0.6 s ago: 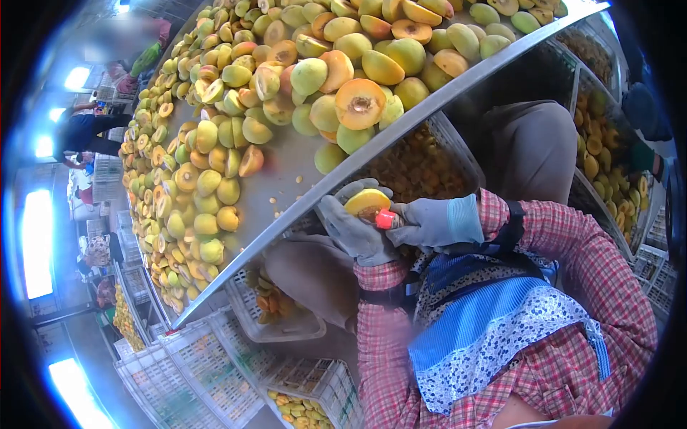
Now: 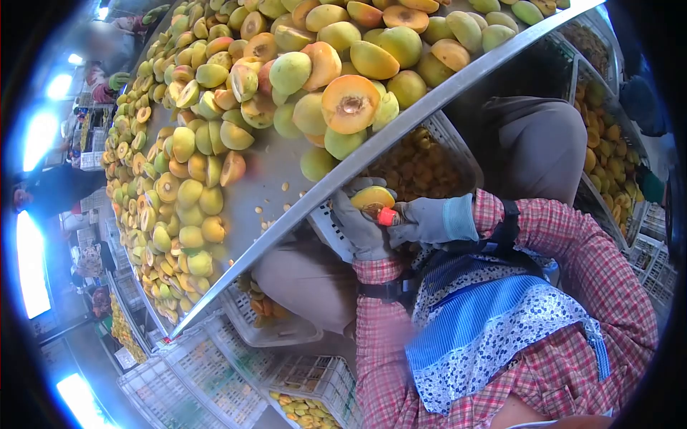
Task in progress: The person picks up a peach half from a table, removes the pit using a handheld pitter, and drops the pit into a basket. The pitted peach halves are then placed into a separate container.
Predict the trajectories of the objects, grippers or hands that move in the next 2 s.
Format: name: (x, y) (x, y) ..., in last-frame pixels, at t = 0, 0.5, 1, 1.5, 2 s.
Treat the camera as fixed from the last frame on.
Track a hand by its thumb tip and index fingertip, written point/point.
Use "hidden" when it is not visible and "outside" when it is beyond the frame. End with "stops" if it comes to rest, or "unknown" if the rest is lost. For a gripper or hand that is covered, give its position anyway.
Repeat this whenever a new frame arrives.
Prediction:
red-handled pitter: (386, 217) (386, 219) (422, 163) (411, 186) (410, 191)
left hand: (331, 184)/(364, 180) (331, 187)/(361, 178) (344, 188)/(331, 178) (216, 308)/(199, 310) (203, 248)/(170, 238)
right hand: (393, 237)/(395, 230) (391, 231)/(405, 240) (427, 179)/(430, 171) (421, 201)/(423, 188) (426, 206)/(417, 197)

